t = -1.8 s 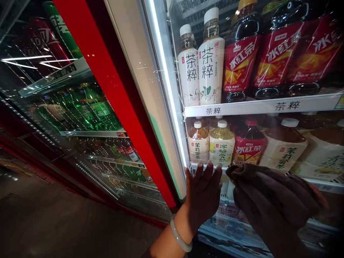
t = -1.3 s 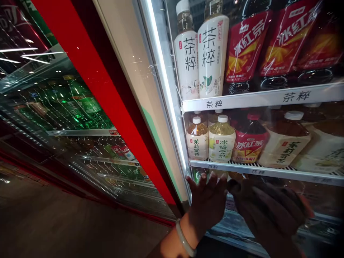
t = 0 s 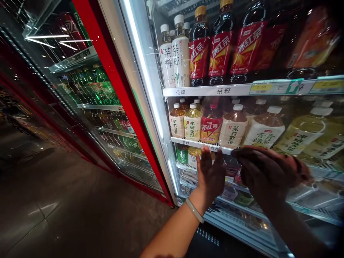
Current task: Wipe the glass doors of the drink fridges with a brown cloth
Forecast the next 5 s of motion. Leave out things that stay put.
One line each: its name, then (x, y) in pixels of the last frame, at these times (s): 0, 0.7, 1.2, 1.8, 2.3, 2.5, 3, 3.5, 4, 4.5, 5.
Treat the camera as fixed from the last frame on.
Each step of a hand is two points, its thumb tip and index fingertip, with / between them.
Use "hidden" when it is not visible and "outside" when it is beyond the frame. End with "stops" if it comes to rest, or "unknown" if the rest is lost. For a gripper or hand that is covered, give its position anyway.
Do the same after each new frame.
brown cloth: (251, 165) (287, 173) (283, 171) (299, 178) outside outside outside outside outside outside outside
left hand: (221, 166)/(219, 150) (244, 171)/(248, 157) (241, 171)/(245, 155) (258, 175)/(264, 160) (283, 185)/(295, 169) (292, 190)/(307, 175) (308, 189)/(329, 174) (312, 188)/(341, 175) (326, 199)/outside (327, 206)/outside (320, 204)/outside

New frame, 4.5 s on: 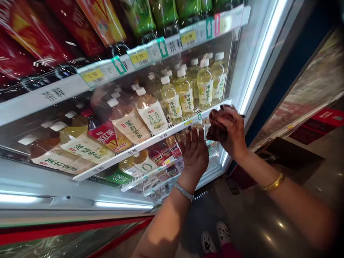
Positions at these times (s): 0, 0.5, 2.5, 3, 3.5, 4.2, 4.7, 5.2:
brown cloth: (221, 123) (217, 123) (251, 103) (247, 104) (243, 104) (221, 134) (208, 152) (204, 163)
left hand: (202, 144)/(201, 129) (200, 146)/(201, 130) (244, 115)/(243, 98) (255, 115)/(230, 112) (229, 126)/(226, 108) (199, 152)/(198, 137) (195, 161)/(192, 152) (194, 164)/(193, 159)
right hand: (213, 129)/(214, 120) (210, 130)/(212, 119) (244, 115)/(244, 109) unknown

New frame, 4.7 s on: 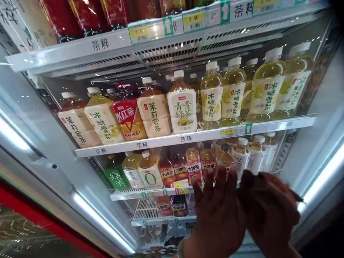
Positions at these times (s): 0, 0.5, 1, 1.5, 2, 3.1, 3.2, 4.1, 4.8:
brown cloth: (263, 192) (246, 215) (242, 221) (234, 224) (234, 223) (243, 229) (232, 229) (245, 225) (240, 222)
left hand: (230, 199)/(230, 176) (223, 206)/(226, 194) (220, 213)/(222, 203) (213, 220)/(213, 210) (214, 217)/(215, 214) (212, 217)/(214, 218) (211, 216)/(213, 216) (214, 217)/(214, 221) (215, 216)/(211, 213)
right hand: (242, 196)/(247, 190) (231, 209)/(235, 208) (226, 216)/(229, 215) (218, 219)/(218, 221) (219, 215)/(222, 222) (225, 216)/(230, 222) (221, 219)/(221, 225) (228, 215)/(233, 221) (225, 215)/(231, 220)

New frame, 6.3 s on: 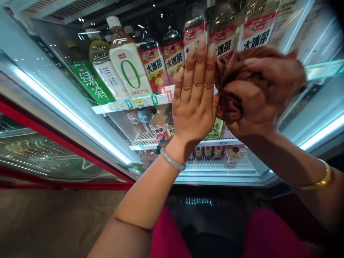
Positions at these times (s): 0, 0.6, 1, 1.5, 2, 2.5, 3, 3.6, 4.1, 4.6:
brown cloth: (250, 80) (247, 89) (241, 96) (219, 104) (175, 128) (149, 140) (138, 140) (173, 149) (214, 153) (241, 157)
left hand: (212, 91)/(212, 55) (208, 97)/(211, 54) (204, 96)/(209, 52) (167, 112)/(157, 85) (138, 124)/(120, 105) (129, 136)/(111, 123) (129, 147)/(112, 137) (155, 161)/(147, 152) (183, 161)/(180, 152) (221, 164)/(224, 151)
right hand: (218, 103)/(219, 92) (226, 104)/(224, 95) (219, 112)/(216, 100) (195, 114)/(195, 103) (164, 129)/(157, 124) (143, 147)/(132, 145) (132, 151)/(117, 149) (166, 157)/(156, 157) (203, 156)/(201, 154) (230, 158)/(231, 155)

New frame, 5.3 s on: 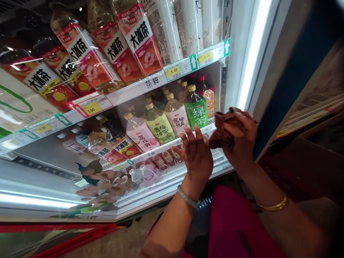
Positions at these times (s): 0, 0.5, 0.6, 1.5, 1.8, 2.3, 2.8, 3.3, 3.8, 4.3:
brown cloth: (230, 129) (241, 125) (233, 135) (240, 130) (221, 133) (216, 140) (205, 143) (192, 148) (195, 149) (195, 149)
left hand: (203, 143)/(195, 128) (203, 139)/(194, 124) (203, 139)/(194, 124) (201, 143)/(199, 129) (201, 146)/(198, 132) (194, 158)/(193, 147) (175, 161)/(164, 152) (174, 162)/(168, 150) (176, 163)/(169, 153) (175, 164)/(168, 155)
right hand: (219, 137)/(224, 127) (230, 132)/(239, 119) (224, 139)/(231, 128) (229, 136)/(239, 125) (213, 142)/(213, 136) (209, 148)/(209, 143) (199, 150)/(198, 144) (188, 155)/(183, 152) (189, 155)/(185, 152) (189, 154)/(187, 150)

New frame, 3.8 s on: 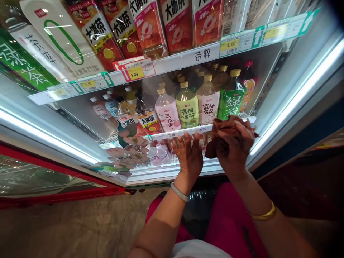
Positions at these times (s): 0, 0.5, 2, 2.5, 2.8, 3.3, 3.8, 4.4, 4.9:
brown cloth: (228, 135) (227, 136) (199, 142) (203, 142) (186, 142) (180, 139) (179, 134) (199, 128) (213, 128)
left hand: (197, 147)/(196, 134) (196, 148)/(196, 136) (179, 152)/(171, 139) (179, 153)/(171, 138) (179, 155)/(171, 141) (170, 155)/(164, 144) (166, 156)/(162, 145) (164, 144)/(153, 128) (165, 142)/(152, 129)
right hand: (217, 142)/(218, 136) (216, 141)/(220, 134) (192, 149)/(188, 145) (192, 148)/(191, 143) (182, 151)/(178, 146) (174, 148)/(168, 146) (171, 144)/(167, 140) (184, 134)/(183, 129) (197, 133)/(198, 126)

